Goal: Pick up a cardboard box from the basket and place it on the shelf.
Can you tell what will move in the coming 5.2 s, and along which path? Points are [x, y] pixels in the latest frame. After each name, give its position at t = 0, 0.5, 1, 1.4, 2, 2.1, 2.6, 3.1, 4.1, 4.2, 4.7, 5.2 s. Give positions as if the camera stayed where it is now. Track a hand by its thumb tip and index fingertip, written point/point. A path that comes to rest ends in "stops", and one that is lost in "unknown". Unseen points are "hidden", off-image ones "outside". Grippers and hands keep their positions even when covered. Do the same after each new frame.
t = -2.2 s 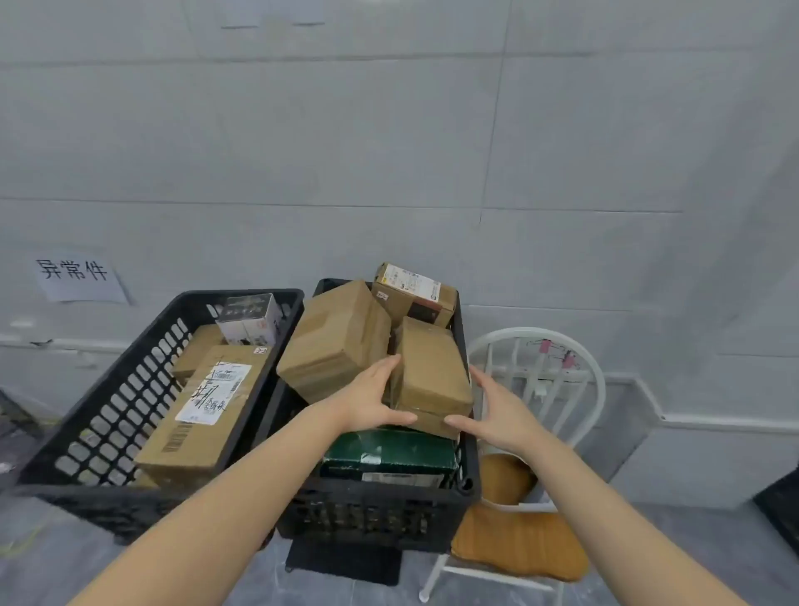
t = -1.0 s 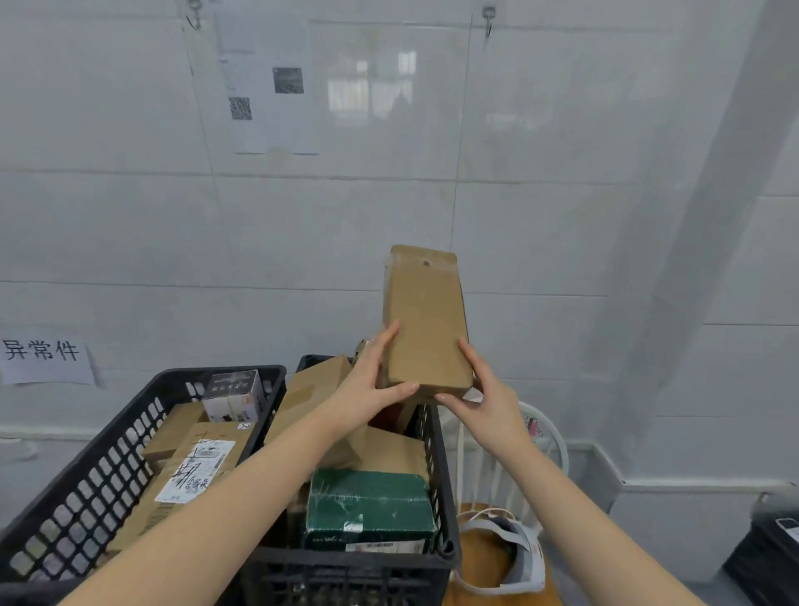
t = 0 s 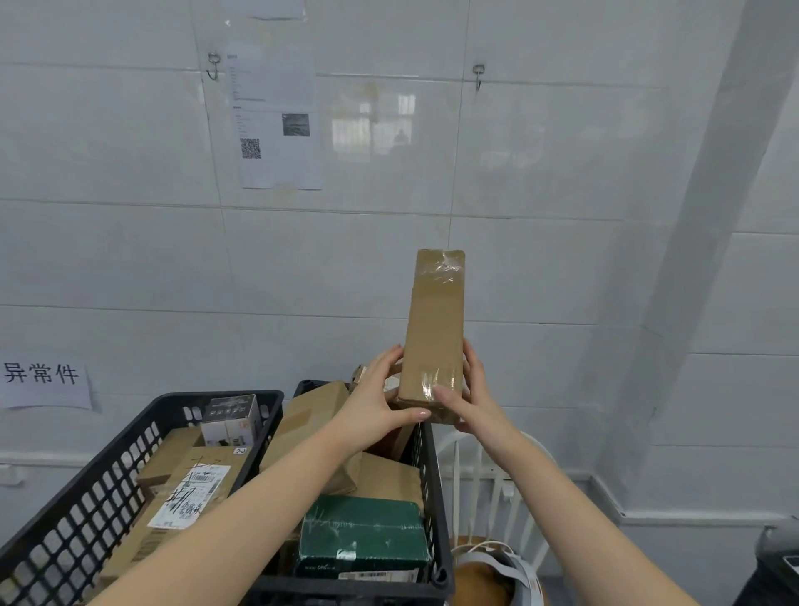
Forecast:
tall narrow brown cardboard box: [434, 332] [420, 337] [417, 327] [418, 332] [441, 329] [452, 326] [658, 366] outside hidden hidden hidden hidden
left hand: [434, 410]/[408, 344] [425, 394]/[402, 337] [418, 388]/[376, 332] [413, 385]/[379, 328] [427, 384]/[423, 338] [435, 379]/[433, 334] [615, 427]/[626, 369] outside unknown
right hand: [431, 382]/[458, 337] [431, 378]/[451, 335] [422, 382]/[453, 341] [434, 391]/[451, 342] [468, 375]/[479, 346] [497, 376]/[505, 351] [725, 471]/[753, 442] outside unknown

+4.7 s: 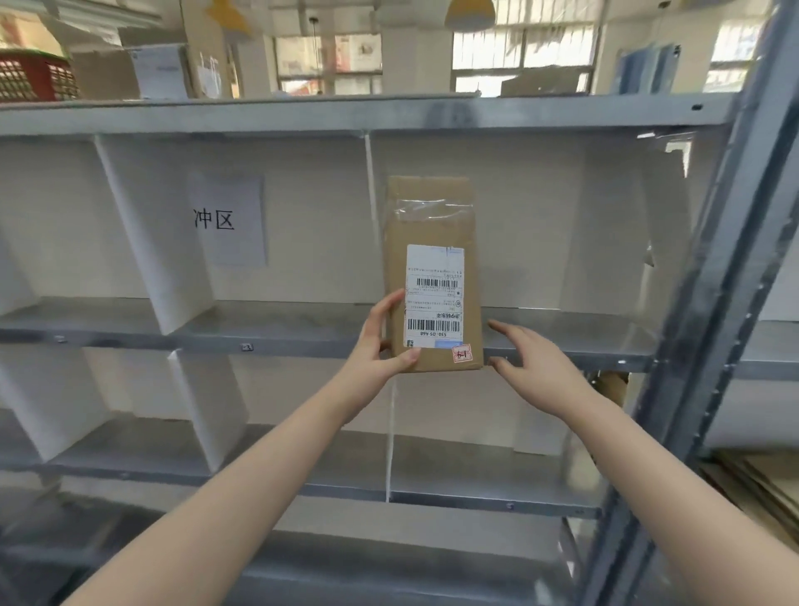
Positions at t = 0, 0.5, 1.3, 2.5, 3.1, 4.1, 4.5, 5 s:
tall narrow brown cardboard box: [433, 274] [496, 247] [464, 247] [458, 262] [454, 268] hidden hidden hidden
left hand: [423, 349]/[408, 290] [483, 312]/[469, 266] [459, 301]/[446, 262] [430, 331]/[440, 290] [443, 346]/[439, 316] outside unknown
right hand: [494, 355]/[490, 316] [544, 307]/[540, 280] [484, 303]/[497, 260] [475, 326]/[476, 287] [503, 347]/[509, 317] unknown

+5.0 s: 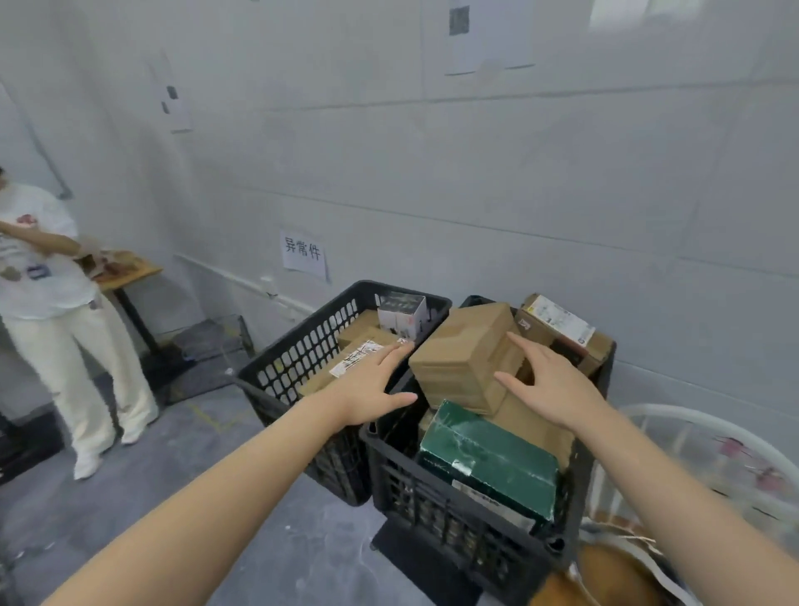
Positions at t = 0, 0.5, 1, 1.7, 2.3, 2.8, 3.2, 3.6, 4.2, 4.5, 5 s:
brown cardboard box marked 5082: [467, 357] [467, 357] [469, 356] [502, 280] [515, 267] [507, 288] [524, 286] [534, 274] [541, 282] [546, 282] [555, 290]
left hand: [415, 391]/[411, 338] [418, 368]/[413, 323] [425, 377]/[426, 336] [431, 274]/[440, 239] [453, 273]/[453, 235] [459, 279]/[460, 230] [465, 276]/[476, 233] [467, 256]/[483, 237] [486, 284]/[480, 232] [476, 274]/[489, 235] [449, 273]/[484, 236]
right hand: [493, 369]/[507, 327] [464, 361]/[491, 321] [445, 369]/[483, 327] [487, 314]/[517, 269] [480, 315]/[526, 272] [476, 284]/[531, 272] [506, 291]/[559, 277] [515, 303]/[552, 268] [516, 296]/[573, 283] [513, 304]/[586, 275] [531, 316]/[591, 285]

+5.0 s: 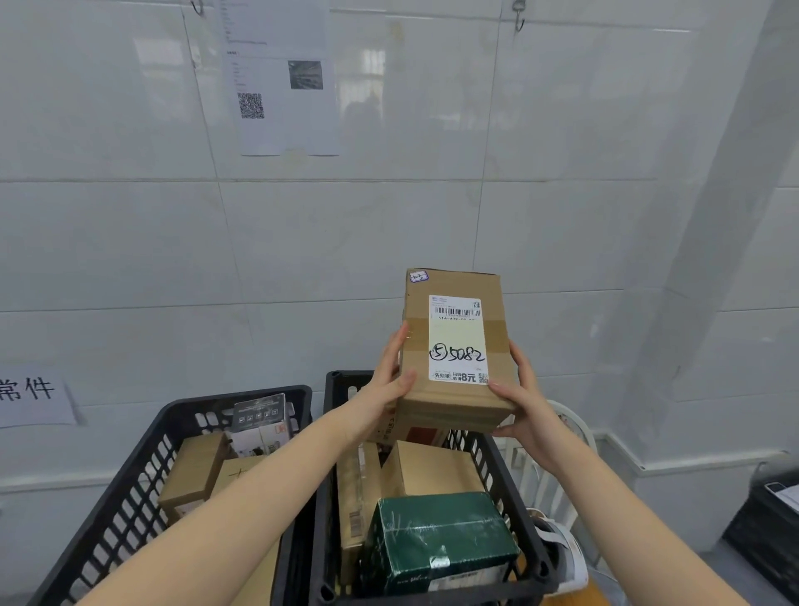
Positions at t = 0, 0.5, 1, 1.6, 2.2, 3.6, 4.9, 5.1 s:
brown cardboard box marked 5082: [456, 349] [452, 358] [625, 359] outside hidden hidden hidden hidden
left hand: [425, 371]/[413, 321] [433, 385]/[412, 332] [598, 387]/[569, 328] outside unknown
right hand: [483, 382]/[500, 339] [490, 376]/[499, 346] [698, 419]/[699, 390] outside unknown

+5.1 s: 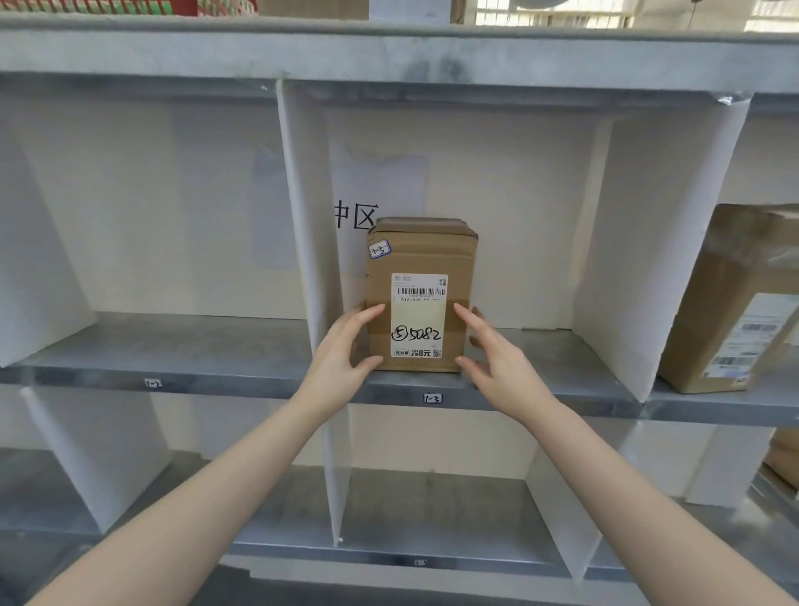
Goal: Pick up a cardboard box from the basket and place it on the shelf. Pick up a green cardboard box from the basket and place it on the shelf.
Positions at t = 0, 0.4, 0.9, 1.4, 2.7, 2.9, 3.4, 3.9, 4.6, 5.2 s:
brown cardboard box marked 5082: [419, 296] [545, 344] stops
left hand: [378, 356]/[384, 305] [483, 398]/[496, 359] outside unknown
right hand: [459, 357]/[456, 303] [564, 397]/[559, 366] outside unknown

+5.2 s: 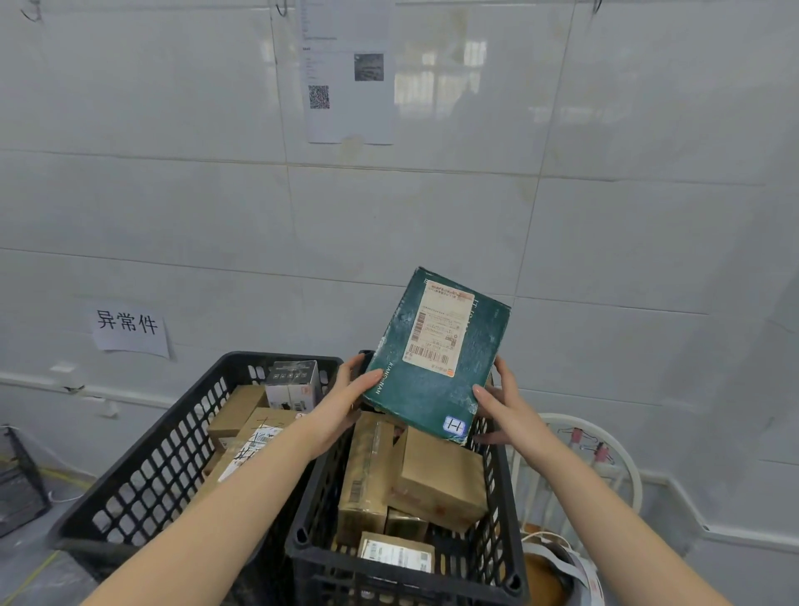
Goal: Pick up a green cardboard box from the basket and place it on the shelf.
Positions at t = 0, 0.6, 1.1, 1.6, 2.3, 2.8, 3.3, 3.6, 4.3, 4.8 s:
green cardboard box: [437, 355] [451, 355] [488, 363] [669, 407] outside hidden hidden hidden hidden hidden
left hand: [387, 374]/[372, 355] [408, 385]/[405, 345] [462, 406]/[453, 344] [617, 429]/[613, 368] outside unknown
right hand: [469, 386]/[492, 349] [499, 372]/[513, 339] [543, 381]/[548, 350] [789, 452]/[793, 423] unknown

